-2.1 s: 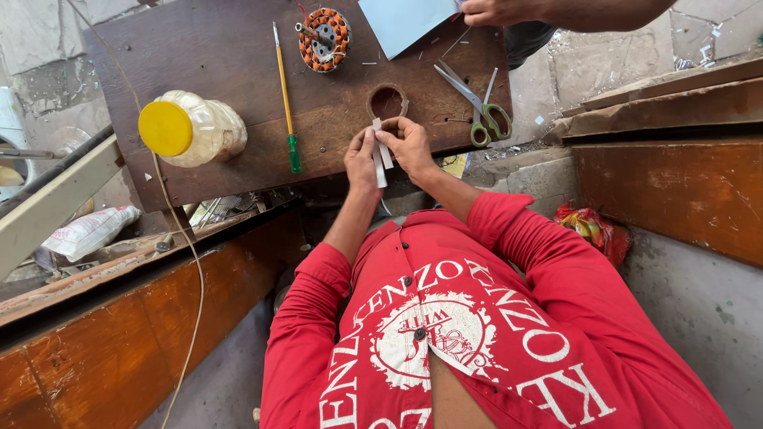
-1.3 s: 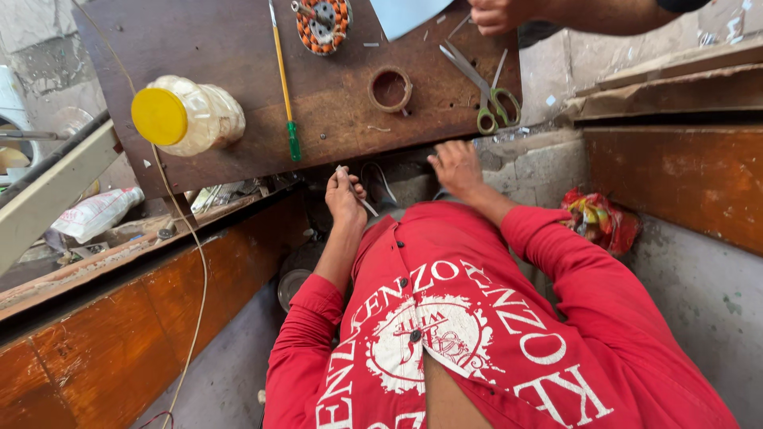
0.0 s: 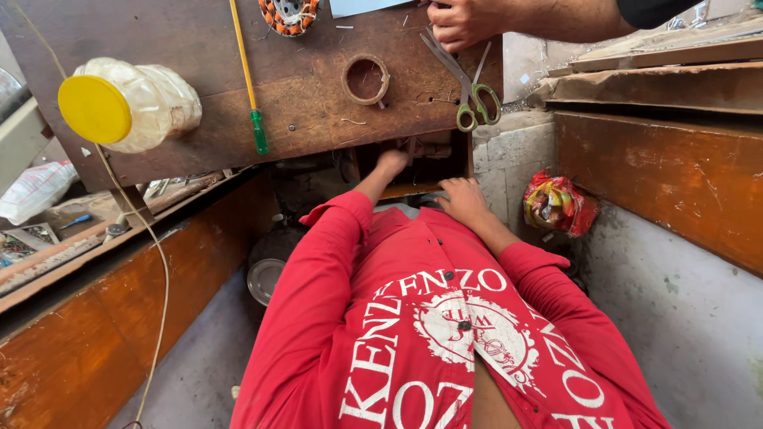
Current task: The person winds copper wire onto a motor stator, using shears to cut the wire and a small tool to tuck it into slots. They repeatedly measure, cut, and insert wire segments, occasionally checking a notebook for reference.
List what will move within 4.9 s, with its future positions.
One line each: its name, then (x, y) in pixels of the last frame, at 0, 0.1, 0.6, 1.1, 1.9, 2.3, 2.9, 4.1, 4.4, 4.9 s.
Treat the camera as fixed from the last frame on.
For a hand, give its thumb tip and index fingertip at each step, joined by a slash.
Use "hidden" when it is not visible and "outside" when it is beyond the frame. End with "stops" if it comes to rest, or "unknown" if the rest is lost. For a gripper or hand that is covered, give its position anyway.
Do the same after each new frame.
white paper strips: (409, 149) (429, 212) stops
wooden drawer: (415, 164) (425, 168) (454, 195) hidden hidden (396, 253) (414, 241) (431, 224) stops
left hand: (409, 152)/(405, 150) (405, 157)/(400, 152) (332, 214)/(323, 206) (334, 260)/(332, 257) (343, 268)/(341, 264) (345, 275)/(344, 272) (365, 282)/(364, 281) (357, 299)/(356, 295) stops
right hand: (437, 201)/(441, 186) (442, 202)/(443, 187) (445, 200)/(437, 193) (443, 194)/(445, 190) (447, 156)/(469, 167) (457, 208)/(463, 204) (486, 212)/(489, 208) (460, 160)/(471, 155) (455, 173)/(459, 148) (463, 164)/(473, 157)

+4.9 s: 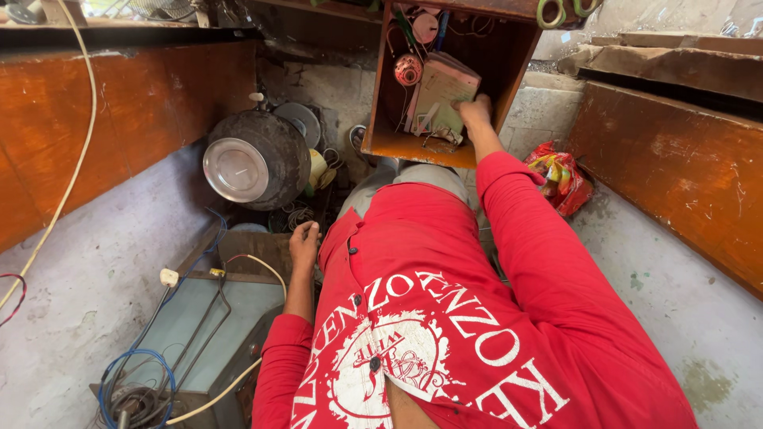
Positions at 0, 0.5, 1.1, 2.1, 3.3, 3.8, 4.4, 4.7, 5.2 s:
worn paper notebook: (441, 98) (442, 99) (456, 91) (361, 127) (375, 128) (393, 111) (398, 101) (393, 100) (407, 87)
blue pen: hidden hidden hidden hidden hidden hidden hidden (411, 100) (405, 82)
left hand: (316, 225)/(314, 221) (317, 219)/(316, 217) (324, 196)/(325, 191) (378, 40)/(422, 44) (398, 85)/(418, 57) (403, 79)/(429, 59) (406, 76)/(434, 66) (400, 75)/(428, 69) (398, 77)/(422, 82)
right hand: (455, 101)/(467, 97) (454, 98)/(473, 86) (462, 100)/(470, 86) (398, 145)/(436, 64) (399, 175)/(424, 96) (448, 132)/(464, 73) (392, 166)/(398, 93) (453, 115)/(444, 67) (406, 109)/(418, 74)

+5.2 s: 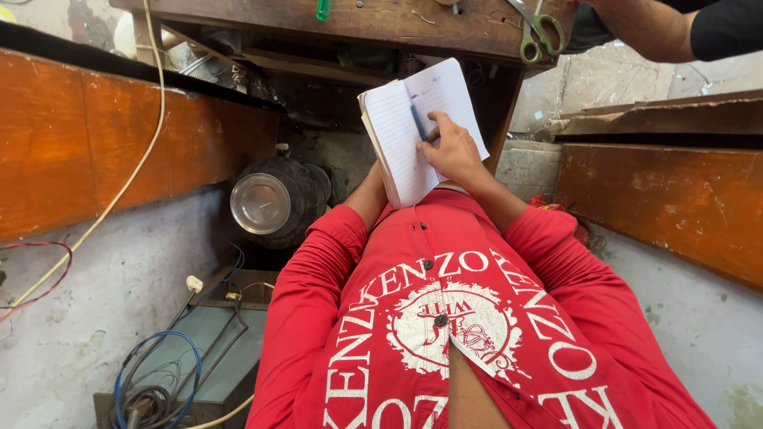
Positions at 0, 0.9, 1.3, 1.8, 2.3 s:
wooden drawer: (489, 113) (470, 98) (472, 100) (481, 42) hidden
worn paper notebook: (421, 129) (440, 116) (440, 116) hidden hidden
blue pen: (420, 124) (468, 168) (449, 173) (444, 98) (490, 69)
left hand: (412, 122)/(432, 126) (404, 148)/(395, 151) (396, 161)/(404, 169) (388, 98)/(388, 100) (362, 125)/(355, 118)
right hand: (421, 146)/(430, 118) (465, 184)/(477, 169) (457, 181)/(460, 168) (455, 111)/(460, 105) (484, 86)/(498, 64)

